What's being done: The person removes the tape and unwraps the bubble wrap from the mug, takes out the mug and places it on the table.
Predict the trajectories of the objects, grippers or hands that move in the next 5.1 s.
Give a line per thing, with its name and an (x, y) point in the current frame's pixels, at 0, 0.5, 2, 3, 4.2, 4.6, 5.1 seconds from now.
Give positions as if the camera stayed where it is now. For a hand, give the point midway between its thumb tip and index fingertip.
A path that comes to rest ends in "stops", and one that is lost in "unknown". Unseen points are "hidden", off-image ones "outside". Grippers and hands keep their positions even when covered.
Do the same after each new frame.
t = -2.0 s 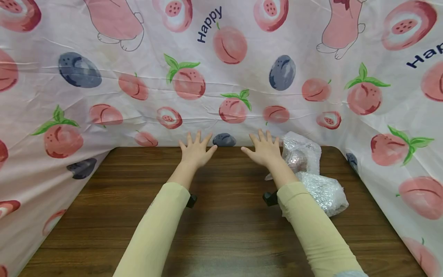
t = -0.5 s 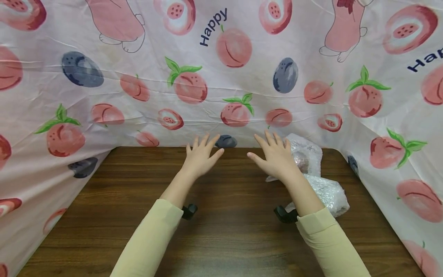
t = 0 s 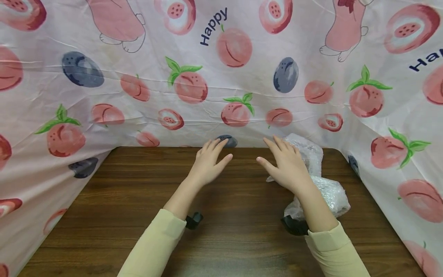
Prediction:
bubble wrap sheet: (328, 197) (328, 197) (328, 197) (328, 197) (316, 202) stops
left hand: (223, 147) (233, 157) (265, 179) (281, 190) (289, 195) (291, 198) (292, 197)
right hand: (252, 148) (267, 156) (314, 176) (325, 185) (323, 193) stops

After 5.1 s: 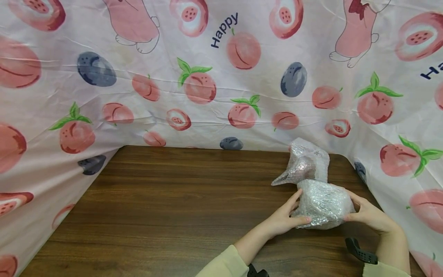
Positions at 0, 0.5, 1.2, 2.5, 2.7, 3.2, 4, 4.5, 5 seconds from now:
bubble wrap sheet: (324, 205) (322, 204) (319, 203) (307, 191) (302, 190) (291, 186) (279, 186) (269, 186) (257, 184)
left hand: (297, 202) (296, 202) (293, 199) (280, 185) (276, 184) (267, 180) (255, 179) (245, 179) (235, 178)
right hand: (328, 200) (326, 200) (323, 200) (309, 188) (304, 187) (294, 183) (282, 185) (272, 184) (259, 182)

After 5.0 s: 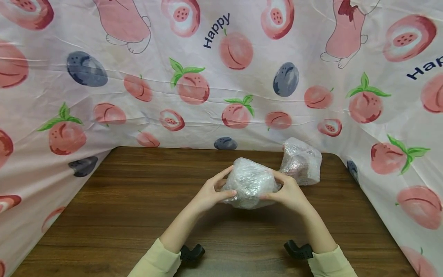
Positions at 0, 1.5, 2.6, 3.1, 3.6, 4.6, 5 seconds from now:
bubble wrap sheet: (250, 184) (237, 184) stops
left hand: (228, 178) (216, 179) (215, 179) (215, 180) (214, 180) (216, 177) (217, 177)
right hand: (252, 181) (241, 182) (240, 181) (239, 182) (245, 175) (245, 178) (245, 179)

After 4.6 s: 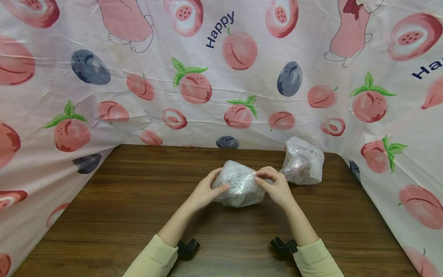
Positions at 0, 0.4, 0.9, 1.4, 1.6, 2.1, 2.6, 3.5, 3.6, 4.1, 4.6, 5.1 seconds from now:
right hand: (247, 177) (247, 178) (248, 180) (247, 184) (246, 185) (247, 184) (248, 188) (250, 187) (250, 188) (250, 185) (249, 182) (245, 183)

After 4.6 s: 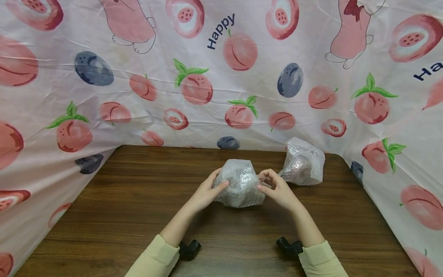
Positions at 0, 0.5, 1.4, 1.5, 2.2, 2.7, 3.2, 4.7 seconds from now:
bubble wrap sheet: (239, 184) (238, 182) (235, 181) (234, 181) (227, 181) stops
left hand: (218, 174) (217, 173) (213, 173) (212, 172) (195, 163) (188, 166) (188, 169) (197, 174)

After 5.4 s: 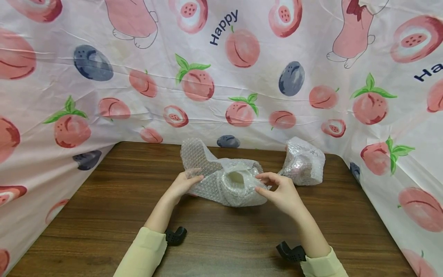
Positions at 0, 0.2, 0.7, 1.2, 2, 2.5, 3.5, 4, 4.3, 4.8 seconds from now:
left hand: (195, 172) (194, 172) (192, 169) (184, 162) (190, 164) (201, 170) (205, 177) (206, 179) (206, 184) (203, 192)
right hand: (247, 183) (248, 184) (250, 188) (255, 180) (259, 171) (256, 174) (259, 178) (263, 180) (265, 183) (273, 190)

